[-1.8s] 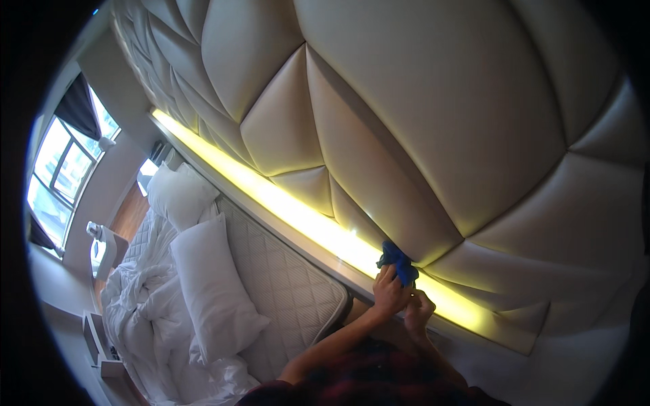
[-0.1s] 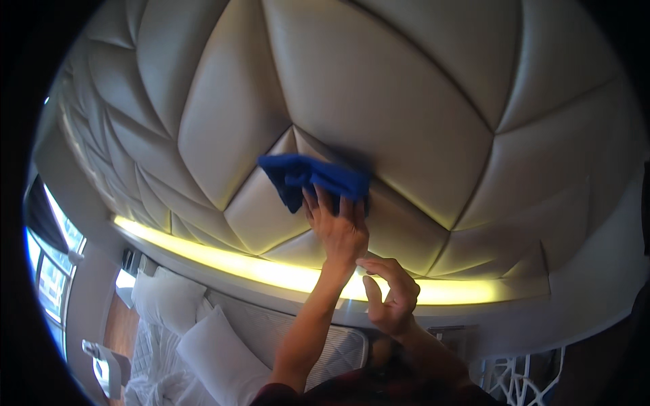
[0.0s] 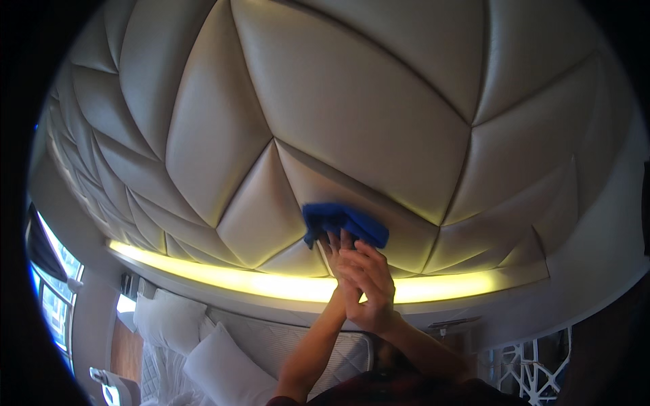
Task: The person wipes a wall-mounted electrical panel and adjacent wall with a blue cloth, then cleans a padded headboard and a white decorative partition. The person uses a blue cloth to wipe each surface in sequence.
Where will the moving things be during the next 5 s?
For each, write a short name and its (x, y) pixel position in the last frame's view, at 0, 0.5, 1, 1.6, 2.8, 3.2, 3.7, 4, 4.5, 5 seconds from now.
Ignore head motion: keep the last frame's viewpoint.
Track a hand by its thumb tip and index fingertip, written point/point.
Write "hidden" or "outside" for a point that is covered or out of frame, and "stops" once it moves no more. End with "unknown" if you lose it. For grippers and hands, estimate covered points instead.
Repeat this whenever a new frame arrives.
blue cloth: (343, 222) (330, 179) (424, 254) (331, 231) (448, 270) (510, 242) (486, 273) (437, 278) (503, 254) (524, 252)
left hand: (366, 240)/(357, 222) (364, 223)/(352, 200) (421, 284)/(424, 269) (335, 252)/(326, 244) (439, 279)/(438, 280) (456, 269)/(462, 258) (442, 276)/(446, 269) (432, 269)/(439, 265) (439, 281)/(443, 280) (473, 277)/(477, 277)
right hand: (348, 278)/(343, 266) (330, 239)/(338, 203) (400, 274)/(425, 253) (323, 256)/(331, 235) (439, 278)/(457, 270) (497, 245)/(513, 236) (472, 273)/(479, 272) (419, 276)/(430, 274) (492, 256)/(506, 251) (522, 257)/(533, 249)

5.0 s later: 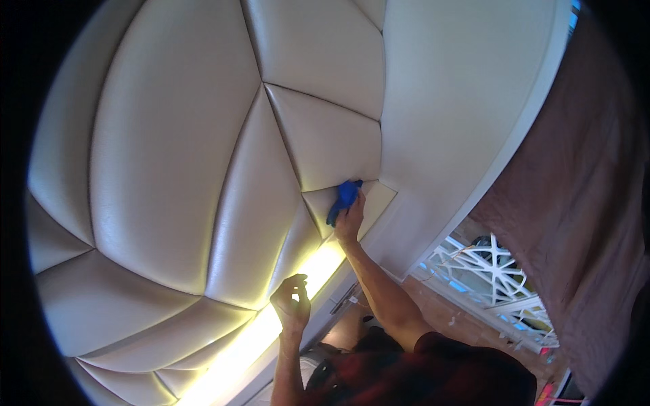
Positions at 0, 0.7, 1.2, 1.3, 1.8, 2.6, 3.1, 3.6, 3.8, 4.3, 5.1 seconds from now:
blue cloth: (344, 199) (323, 239) (335, 209) (345, 202) (355, 139) (342, 139) (300, 144) (342, 199) (354, 197) (318, 175) (253, 143)
left hand: (300, 281)/(303, 277) (312, 267)/(307, 266) (310, 270)/(309, 268) (308, 272)/(308, 270) (302, 236)/(307, 233) (305, 227)/(300, 215) (307, 228)/(305, 220) (300, 233)/(304, 232) (301, 234)/(305, 234) (306, 238)/(308, 236) (303, 250)/(302, 243)
right hand: (346, 205)/(352, 188) (314, 241)/(319, 233) (330, 220)/(345, 197) (341, 209)/(357, 188) (359, 142)/(369, 124) (334, 150)/(341, 119) (292, 172)/(274, 153) (338, 213)/(328, 200) (353, 209)/(349, 191) (300, 201)/(310, 165) (239, 178)/(230, 135)

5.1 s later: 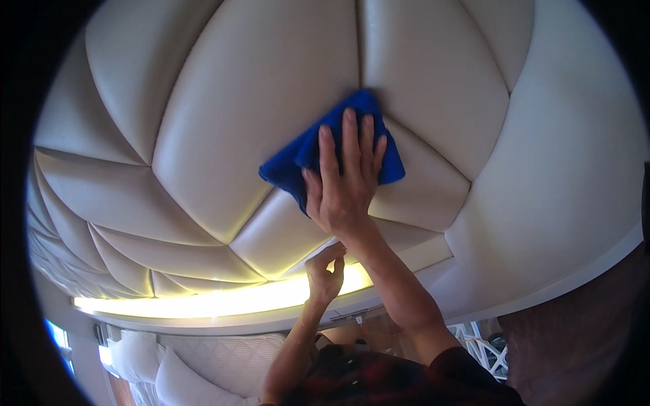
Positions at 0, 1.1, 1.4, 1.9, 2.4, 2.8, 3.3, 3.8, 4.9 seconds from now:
blue cloth: (333, 150) (267, 268) (312, 260) (331, 197) (380, 40) (392, 5) (475, 126) (414, 150) (310, 30)
left hand: (338, 259)/(341, 253) (268, 279)/(270, 280) (267, 280)/(271, 282) (256, 258)/(261, 263) (292, 178)/(300, 177) (366, 149)/(376, 139) (364, 152)/(374, 146) (353, 164)/(360, 162) (243, 196)/(246, 193)
right hand: (305, 175)/(314, 133) (267, 284)/(254, 274) (303, 276)/(289, 270) (324, 212)/(330, 183) (367, 49)/(372, 10) (388, 9)/outside (475, 132)/(496, 115) (404, 156)/(437, 132) (293, 49)/outside

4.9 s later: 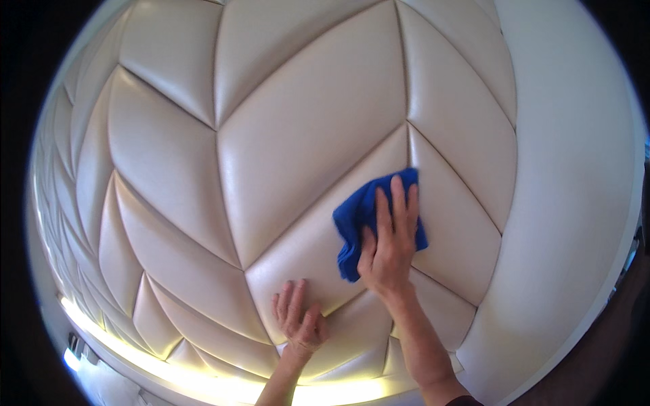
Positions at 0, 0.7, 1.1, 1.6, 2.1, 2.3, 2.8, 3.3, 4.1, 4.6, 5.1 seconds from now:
blue cloth: (378, 218) (273, 297) (329, 308) (265, 298) (161, 231) (138, 209) (146, 238) (212, 305) (148, 254) (124, 215) (117, 267)
left hand: (310, 311)/(313, 309) (252, 330)/(252, 329) (262, 338)/(264, 337) (237, 339)/(237, 336) (189, 318)/(184, 310) (168, 305)/(162, 298) (159, 309)/(155, 304) (197, 334)/(194, 329) (181, 341)/(177, 335) (127, 274)/(121, 266) (130, 284)/(121, 272)
right hand: (367, 227)/(379, 193) (261, 313)/(257, 294) (322, 320)/(314, 306) (257, 307)/(260, 283) (158, 243)/(145, 216) (136, 224)/(124, 201) (145, 259)/(135, 245) (206, 319)/(197, 304) (149, 261)/(141, 247) (124, 235)/(113, 217) (119, 289)/(110, 274)

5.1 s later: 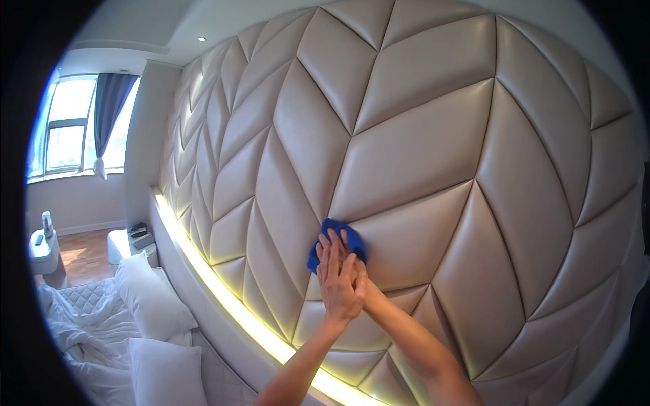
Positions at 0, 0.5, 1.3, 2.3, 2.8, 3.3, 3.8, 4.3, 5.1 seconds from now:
blue cloth: (337, 245) (337, 275) (402, 361) outside outside outside outside outside hidden
left hand: (359, 275)/(351, 256) (363, 302)/(348, 286) (358, 383)/(349, 371) outside outside outside outside outside outside
right hand: (322, 267)/(319, 245) (332, 306)/(323, 294) (389, 375)/(387, 367) outside outside outside outside outside unknown

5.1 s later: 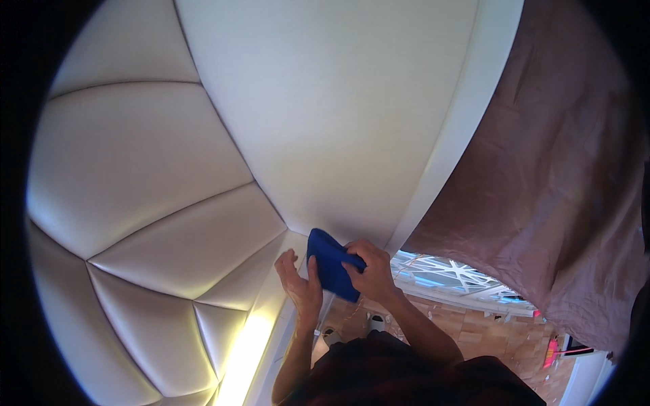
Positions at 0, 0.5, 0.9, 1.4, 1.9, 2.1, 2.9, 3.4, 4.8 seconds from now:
blue cloth: (333, 264) (354, 249) (378, 204) (362, 250) (347, 213) (340, 233) (313, 232) (281, 135) (242, 86)
left hand: (311, 260)/(302, 254) (361, 253)/(355, 249) (376, 216)/(369, 216) (360, 255)/(358, 254) (351, 223)/(346, 219) (343, 238)/(338, 235) (316, 236)/(310, 234) (282, 159)/(272, 140) (273, 102)/(247, 85)
right hand: (345, 265)/(349, 256) (376, 262)/(377, 253) (385, 244)/(392, 224) (372, 262)/(372, 258) (364, 242)/(363, 223) (354, 251)/(351, 238) (323, 251)/(320, 235) (295, 183)/(298, 147) (280, 201)/(301, 155)

